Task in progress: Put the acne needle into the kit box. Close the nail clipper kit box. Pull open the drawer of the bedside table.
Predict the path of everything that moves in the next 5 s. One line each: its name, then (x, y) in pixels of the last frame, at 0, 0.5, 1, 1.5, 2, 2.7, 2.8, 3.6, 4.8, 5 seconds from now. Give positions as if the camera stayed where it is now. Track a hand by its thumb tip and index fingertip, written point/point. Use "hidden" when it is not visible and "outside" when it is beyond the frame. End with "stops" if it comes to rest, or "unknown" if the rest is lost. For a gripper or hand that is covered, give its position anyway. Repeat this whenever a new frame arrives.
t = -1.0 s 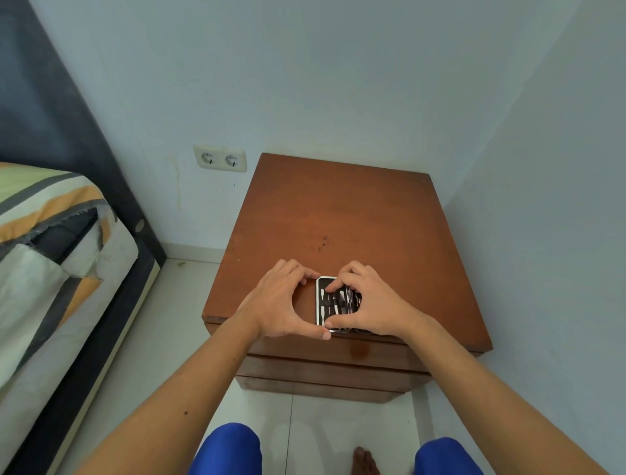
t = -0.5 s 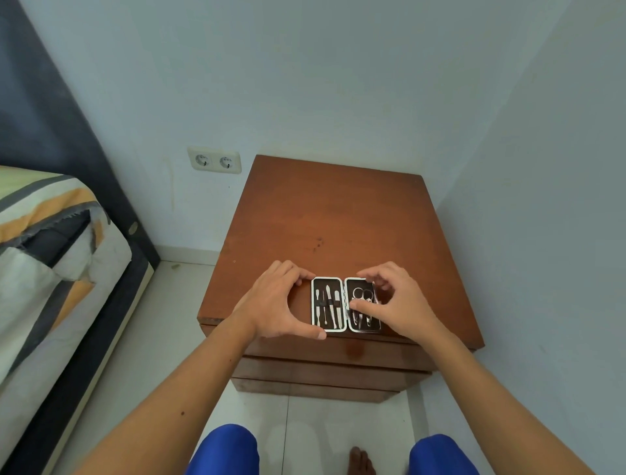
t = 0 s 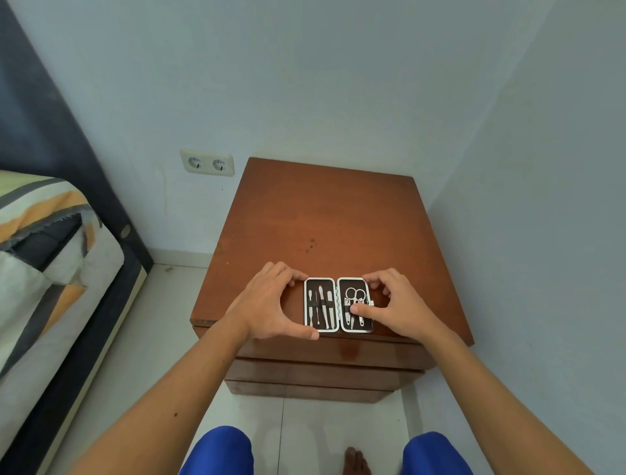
brown wooden drawer with lock: (328, 350) (328, 350) (328, 350) (328, 350) (328, 350) (328, 350) (328, 350) (328, 350) (325, 415) (323, 421)
left hand: (319, 334)/(308, 277) (318, 332)/(310, 276) (306, 294)/(310, 275) (302, 286)/(309, 267) (313, 337)/(312, 266) (319, 317)/(312, 317) (320, 317)/(311, 318) (284, 331)/(280, 313) (175, 411)/(166, 391) (168, 420)/(165, 403)
right hand: (351, 309)/(359, 281) (360, 294)/(364, 280) (361, 322)/(382, 316) (359, 318)/(372, 313) (349, 303)/(349, 273) (359, 329)/(356, 306) (359, 330)/(357, 309) (419, 343)/(439, 307) (483, 435)/(489, 419) (484, 447)/(492, 428)

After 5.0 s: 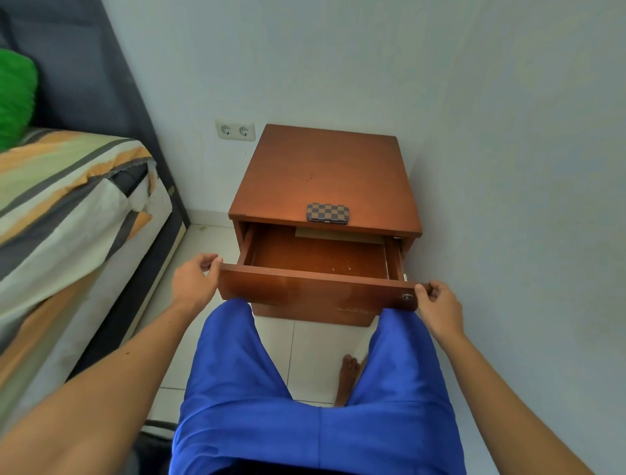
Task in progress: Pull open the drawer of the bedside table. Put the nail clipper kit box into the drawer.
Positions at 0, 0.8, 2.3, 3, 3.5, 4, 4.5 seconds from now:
checkered nail clipper kit box: (328, 214) (328, 214) (310, 265) (311, 245) hidden hidden hidden
brown wooden drawer with lock: (317, 288) (318, 292) (323, 301) (314, 272) (316, 246) (317, 243) (321, 243)
left hand: (218, 258)/(215, 256) (241, 243)/(232, 236) (288, 205)/(274, 189) (289, 205)/(275, 189) (288, 205)/(275, 189) (289, 206)/(275, 189) (302, 199)/(287, 182)
right hand: (418, 285)/(430, 283) (400, 271)/(420, 256) (315, 284)/(316, 256) (311, 271)/(328, 220) (320, 241)/(335, 219) (318, 234)/(336, 220) (334, 202)/(348, 189)

